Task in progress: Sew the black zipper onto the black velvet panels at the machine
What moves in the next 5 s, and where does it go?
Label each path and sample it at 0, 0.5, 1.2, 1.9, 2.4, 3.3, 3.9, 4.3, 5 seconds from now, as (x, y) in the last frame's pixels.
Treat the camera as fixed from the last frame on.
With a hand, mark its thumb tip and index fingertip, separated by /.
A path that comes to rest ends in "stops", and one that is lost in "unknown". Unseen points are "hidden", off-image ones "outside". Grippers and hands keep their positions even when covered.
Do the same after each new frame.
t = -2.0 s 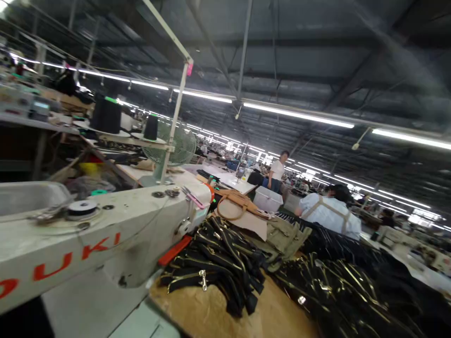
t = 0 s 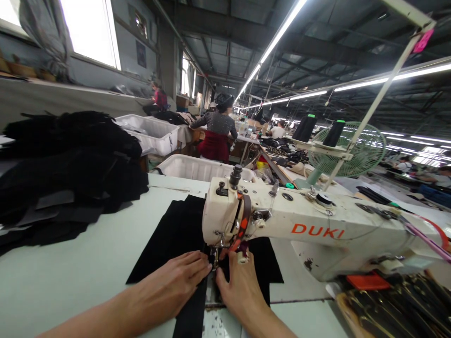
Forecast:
black velvet panel with zipper: (193, 246) (195, 247) (190, 247) (192, 244) (192, 244) (191, 242) (192, 240) (192, 239) (190, 255)
left hand: (193, 280)/(212, 274) (196, 279)/(213, 275) (195, 275)/(214, 273) (186, 279)/(212, 275) (187, 279)/(217, 270) (207, 260)/(213, 258) (191, 267)/(218, 264) (193, 266)/(223, 265) (196, 250)/(206, 234)
right hand: (224, 270)/(219, 256) (227, 266)/(222, 256) (226, 248)/(222, 238) (220, 262)/(215, 262) (219, 260)/(216, 259) (218, 257)/(217, 261) (219, 258)/(219, 258) (221, 259)/(219, 258) (222, 280)/(226, 254)

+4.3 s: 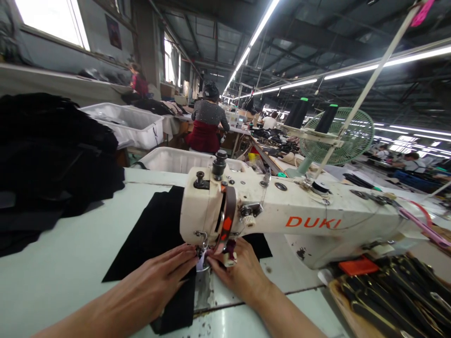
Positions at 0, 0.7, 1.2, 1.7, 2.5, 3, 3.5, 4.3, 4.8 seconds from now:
black velvet panel with zipper: (173, 240) (172, 257) outside outside hidden hidden hidden hidden hidden
left hand: (174, 271)/(210, 266) (180, 250)/(191, 232) outside outside unknown
right hand: (209, 258)/(206, 258) (210, 282)/(213, 253) outside unknown

